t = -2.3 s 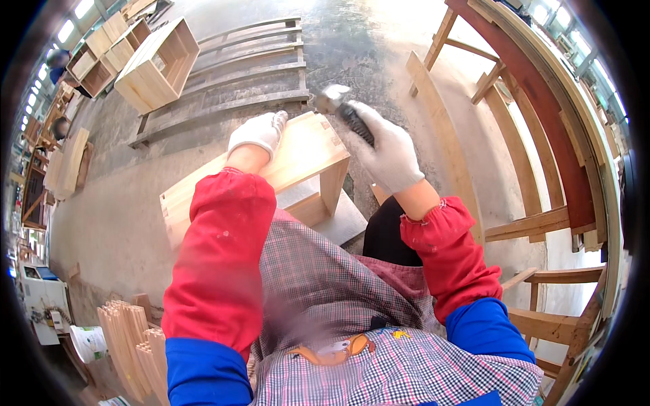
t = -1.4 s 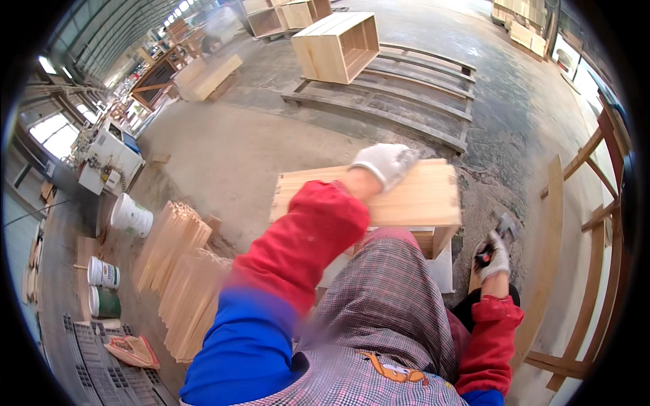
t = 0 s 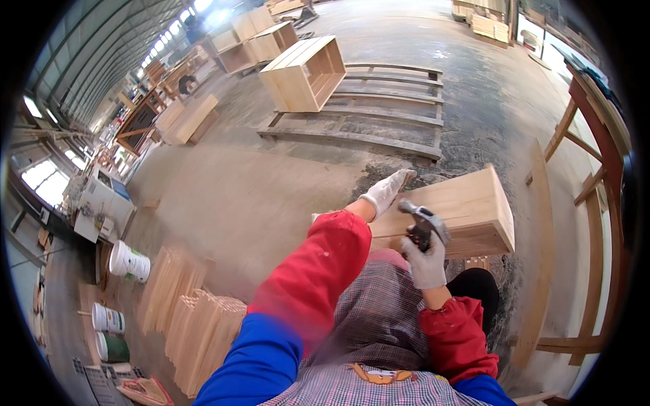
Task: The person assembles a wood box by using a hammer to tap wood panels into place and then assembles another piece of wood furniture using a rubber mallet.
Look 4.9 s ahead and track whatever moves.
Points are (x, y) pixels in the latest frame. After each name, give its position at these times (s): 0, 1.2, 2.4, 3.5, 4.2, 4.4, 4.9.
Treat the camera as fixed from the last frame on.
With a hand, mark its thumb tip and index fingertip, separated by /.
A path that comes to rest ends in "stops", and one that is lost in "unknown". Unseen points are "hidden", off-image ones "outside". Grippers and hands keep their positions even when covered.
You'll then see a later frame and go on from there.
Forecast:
wooden box frame: (437, 218) (385, 213) (384, 213) (403, 207) (376, 209) (387, 206) (394, 208)
claw hammer with black grip: (422, 225) (421, 248) (427, 230) (318, 207) (493, 223) (500, 230) (485, 232)
left hand: (400, 175)/(412, 178) (297, 188)/(317, 189) (307, 181)/(308, 182) (309, 177)/(321, 179) (289, 176)/(290, 171) (318, 179)/(310, 160) (456, 196)/(439, 160)
right hand: (405, 242)/(411, 232) (405, 269)/(408, 256) (416, 250)/(421, 234) (322, 226)/(324, 204) (485, 239)/(488, 225) (496, 243)/(496, 231) (485, 246)/(483, 235)

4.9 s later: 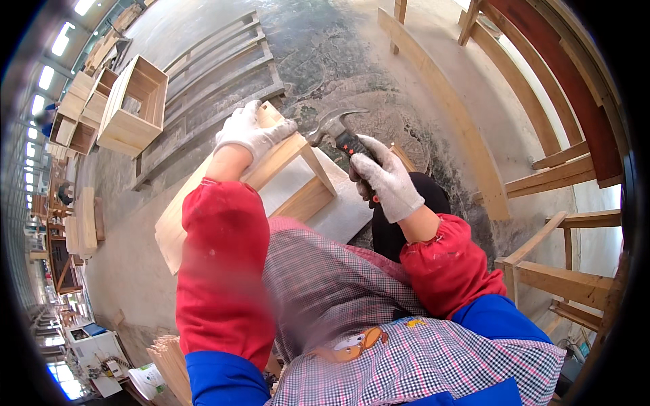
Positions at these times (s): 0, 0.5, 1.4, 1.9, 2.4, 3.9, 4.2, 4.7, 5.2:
wooden box frame: (254, 178) (258, 175) (252, 186) (253, 185) (250, 179) (316, 106) (367, 89) (390, 90) (522, 5)
claw hammer with black grip: (347, 142) (340, 126) (317, 130) (308, 122) (363, 99) hidden hidden hidden hidden
left hand: (292, 127)/(258, 104) (266, 97)/(259, 106) (268, 98)/(263, 107) (265, 97)/(263, 108) (281, 116)/(261, 94) (242, 69)/(228, 91) (318, 38)/(298, 56) (301, 122)/(259, 113) unknown
right hand: (356, 158)/(351, 144) (349, 160)/(349, 126) (336, 152)/(327, 116) (325, 139)/(318, 106) (370, 134)/(372, 102) (462, 213)/(462, 203) (462, 207)/(454, 201) (512, 94)/(477, 81) unknown

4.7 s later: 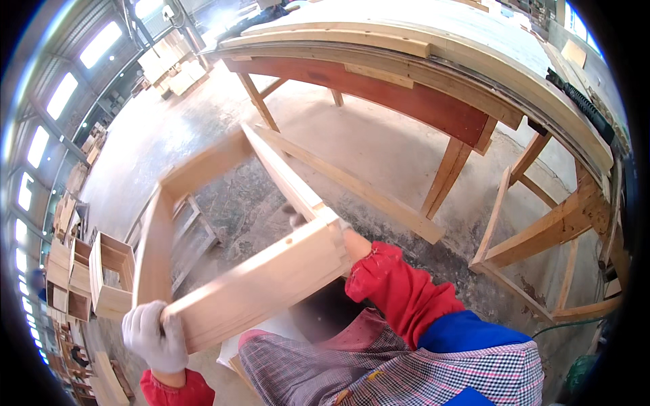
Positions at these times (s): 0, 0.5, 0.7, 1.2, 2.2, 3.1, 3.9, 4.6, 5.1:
wooden box frame: (239, 239) (274, 87) (341, 55) (360, 34) hidden hidden hidden hidden hidden
short dovetailed wood panel: hidden hidden hidden hidden (259, 371) (277, 318) (271, 318) stops
long dovetailed wood panel: (358, 269) (358, 269) (358, 269) (358, 269) (358, 269) (358, 269) (358, 269) (348, 261) (330, 260)
left hand: (171, 311)/(160, 309) (197, 193)/(144, 148) (355, 187)/(273, 86) (270, 84)/(242, 32) (290, 388)/(266, 392) (284, 331)/(274, 320) (281, 372)/(280, 367) (240, 335)/(237, 327) (244, 327)/(241, 319)
right hand: (310, 180)/(284, 191) (437, 60)/(391, 42) (451, 57)/(422, 40) (319, 177)/(303, 182) (286, 227)/(278, 230) (284, 231)/(275, 234) (291, 233)/(285, 237) (373, 281)/(376, 251) (356, 270)/(363, 261)

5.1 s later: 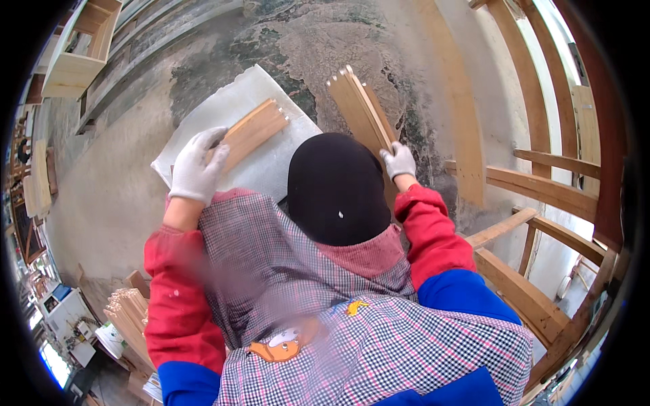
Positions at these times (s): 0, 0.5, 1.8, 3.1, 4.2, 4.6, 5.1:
long dovetailed wood panel: (366, 120) (356, 43) (135, 188) (141, 179) (139, 158) (138, 148) (120, 154)
left hand: (225, 149)/(225, 133) (206, 117)/(167, 83) (137, 196)/(137, 197) (143, 186)/(144, 188) (146, 164)/(137, 169) (125, 150)/(115, 156) (129, 164)/(111, 164)
right hand: (382, 152)/(392, 149) (382, 70)/(396, 66) (257, 106)/(255, 94) (251, 109)/(249, 95) (604, 279)/(608, 254) (586, 328)/(592, 312) (565, 352)/(569, 346)

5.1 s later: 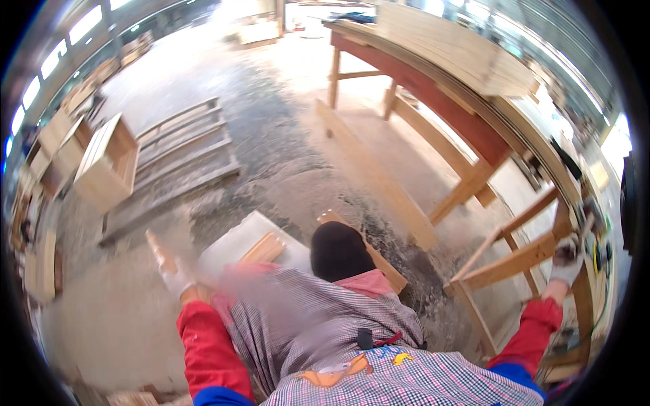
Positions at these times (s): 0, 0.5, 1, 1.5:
rubber mallet with wooden handle: (581, 233) (358, 153) (160, 254) (147, 226)
long dovetailed wood panel: (162, 256) (164, 254) (182, 270) (175, 261)
left hand: (177, 256)/(160, 255) (180, 257)/(174, 260) stops
right hand: (581, 240)/(579, 234) (394, 226)/(391, 200) (204, 251)/(184, 227) (189, 226)/(174, 206)

